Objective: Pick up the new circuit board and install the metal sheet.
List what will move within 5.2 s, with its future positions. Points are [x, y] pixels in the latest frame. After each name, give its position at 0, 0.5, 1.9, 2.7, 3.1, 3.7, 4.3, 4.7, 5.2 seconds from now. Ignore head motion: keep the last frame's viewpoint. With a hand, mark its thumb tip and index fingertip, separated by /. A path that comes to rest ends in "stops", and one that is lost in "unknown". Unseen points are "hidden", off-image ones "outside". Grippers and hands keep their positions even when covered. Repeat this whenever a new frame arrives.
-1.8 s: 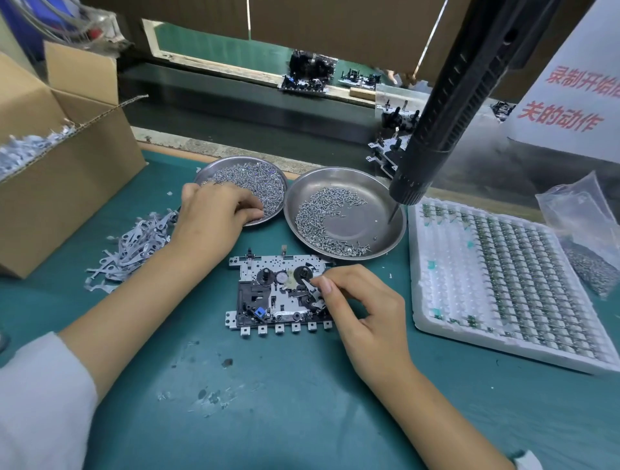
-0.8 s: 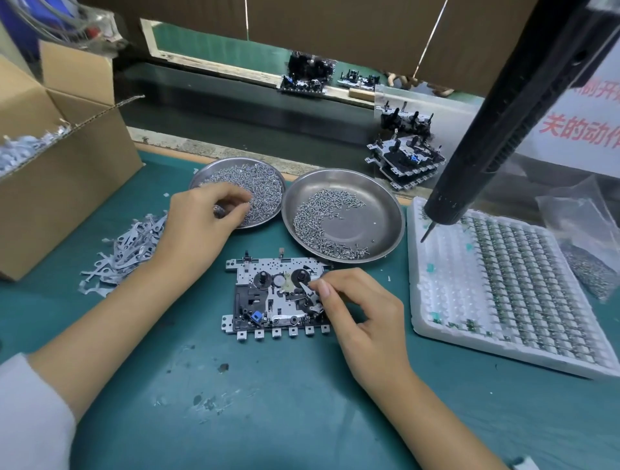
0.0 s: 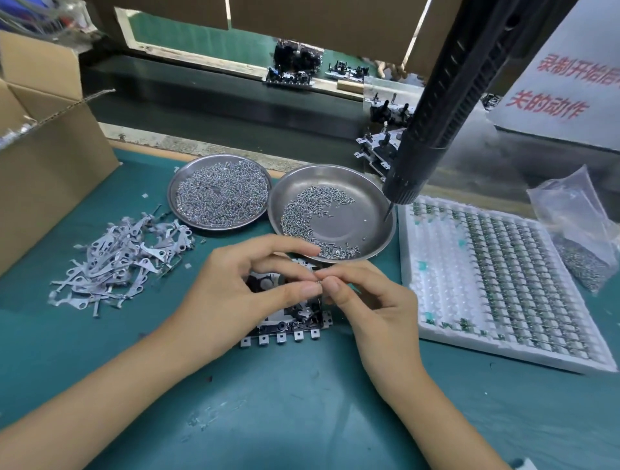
left hand: [324, 287]/[323, 246] [328, 278]/[321, 231] [327, 280]/[315, 233] [327, 280]/[328, 247] [313, 259]/[315, 233] [329, 290]/[331, 252] [281, 236]/[290, 229] [261, 221]/[265, 207] [281, 241]/[282, 228]
right hand: [322, 279]/[317, 274] [328, 273]/[318, 273] [322, 280]/[318, 270] [326, 277]/[318, 272] [332, 270]/[329, 273] [313, 279]/[311, 275] [306, 255]/[287, 239] [297, 240]/[297, 228] [305, 236]/[300, 233]

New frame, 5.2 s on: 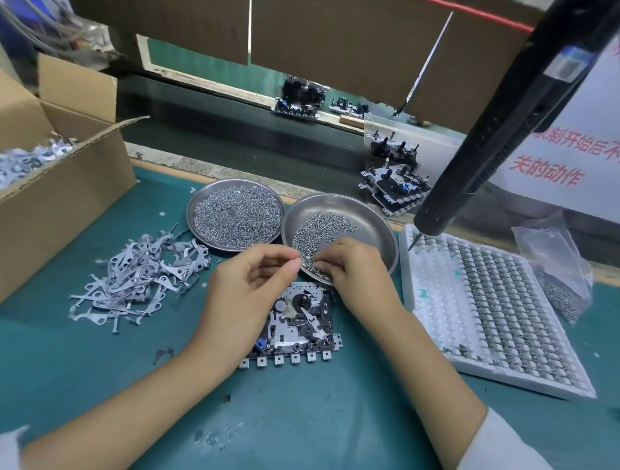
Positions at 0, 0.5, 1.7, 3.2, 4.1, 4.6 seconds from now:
left hand: [301, 266]/[302, 254] [309, 277]/[310, 265] [340, 307]/[342, 280] [331, 291]/[340, 259] [339, 312]/[347, 291] [343, 313]/[354, 293]
right hand: [315, 261]/[310, 257] [333, 254]/[330, 258] [349, 298]/[340, 302] [435, 240]/[432, 248] [354, 323]/[348, 294] [354, 316]/[346, 291]

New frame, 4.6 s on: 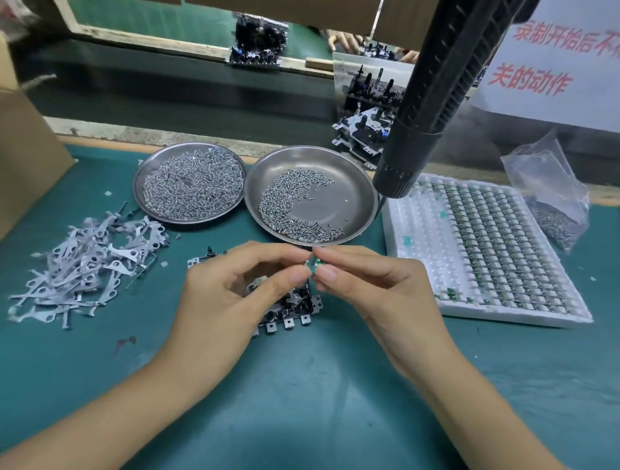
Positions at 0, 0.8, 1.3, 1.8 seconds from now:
small green and silver component: [314, 264] [314, 265] [313, 264] [283, 283]
left hand: [309, 273]/[317, 249] [307, 275]/[318, 249] [317, 271]/[320, 255] [283, 285]/[282, 246]
right hand: [321, 274]/[311, 248] [324, 277]/[313, 253] [321, 276]/[309, 251] [286, 288]/[280, 267]

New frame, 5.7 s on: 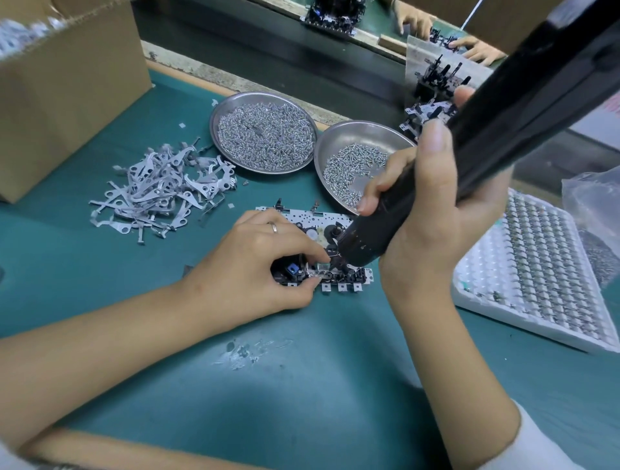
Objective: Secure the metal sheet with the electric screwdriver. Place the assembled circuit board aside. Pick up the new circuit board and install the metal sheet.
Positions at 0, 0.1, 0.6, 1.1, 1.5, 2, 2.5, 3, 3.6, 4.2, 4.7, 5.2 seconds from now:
black and silver mechanism board: [308, 249] [308, 249] [308, 249] [339, 316] [605, 413] outside outside outside hidden hidden hidden hidden
black and silver mechanism board: [426, 116] [426, 116] [426, 116] [426, 116] [426, 116] [426, 116] [426, 116] [432, 96] [328, 273] [335, 255] stops
black electric screwdriver: [480, 141] [482, 140] outside outside outside outside outside [604, 5] outside stops
small flat metal sheet: hidden hidden hidden hidden hidden hidden hidden hidden hidden hidden [316, 214] [357, 237]
left hand: [318, 279]/[328, 259] [318, 278]/[327, 258] [301, 204]/[313, 189] [265, 174]/[286, 164] [259, 178]/[274, 166] [369, 168]/[380, 156] [478, 152]/[452, 75] [486, 92]/[466, 51] [342, 342]/[357, 238] [217, 217]/[201, 198] [312, 224]/[322, 220] [373, 237]/[381, 216]
right hand: [434, 130]/[445, 123] [423, 130]/[438, 127] [441, 237]/[473, 212] [291, 374]/[304, 358] [608, 451]/[576, 430] [419, 279]/[407, 248] [388, 250]/[397, 200] [406, 232]/[455, 183] [450, 234]/[455, 206] [337, 286]/[337, 245] [380, 251]/[374, 219] [380, 243]/[379, 236]

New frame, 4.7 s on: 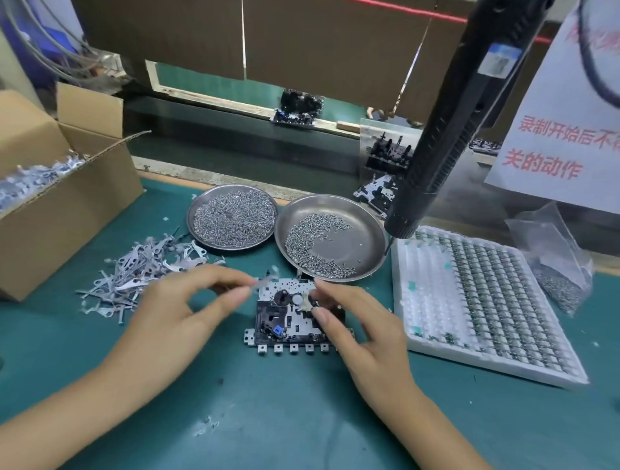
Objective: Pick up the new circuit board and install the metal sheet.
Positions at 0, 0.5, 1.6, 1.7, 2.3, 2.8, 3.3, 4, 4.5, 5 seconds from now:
small flat metal sheet: [263, 282] [304, 297] [301, 321] [301, 322] [299, 331] [300, 332] [304, 327] stops
left hand: [253, 292]/[262, 288] [310, 296]/[316, 277] [298, 317]/[296, 325] [300, 317]/[296, 326] [301, 326]/[295, 325] [300, 331]/[296, 332] [302, 326]/[303, 315] [243, 219]/[245, 218] [240, 221]/[243, 220] [242, 223]/[241, 222]
right hand: [316, 308]/[309, 281] [321, 300]/[316, 295] [313, 319]/[303, 308] [312, 324]/[302, 313] [310, 332]/[307, 325] [312, 330]/[309, 331] [326, 309]/[318, 311] stops

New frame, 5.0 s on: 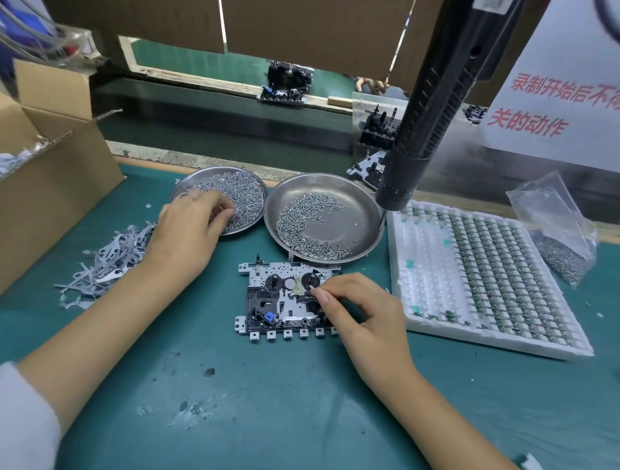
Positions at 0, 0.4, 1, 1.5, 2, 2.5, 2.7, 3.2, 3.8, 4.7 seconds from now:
black and silver mechanism board: [289, 299] [289, 299] [289, 299] [293, 299] [315, 325] [314, 350] [313, 352] [332, 366] [357, 377] [316, 316]
small flat metal sheet: [296, 313] [296, 313] [296, 313] [298, 311] [322, 338] [328, 362] [326, 364] [343, 386] [363, 398] [319, 330]
left hand: [229, 206]/[228, 205] [245, 213]/[249, 212] [261, 237]/[267, 229] [267, 265]/[270, 261] [269, 277]/[283, 261] [272, 302]/[299, 299] [268, 299]/[292, 283] [278, 323]/[299, 309] [280, 446]/[275, 441] [328, 291]/[316, 263]
right hand: [317, 292]/[310, 298] [323, 280]/[315, 279] [315, 243]/[310, 242] [320, 239]/[313, 229] [328, 242]/[324, 232] [314, 284]/[307, 272] [317, 295]/[305, 284] [351, 315]/[342, 305] [372, 328]/[364, 317] [333, 273]/[332, 260]

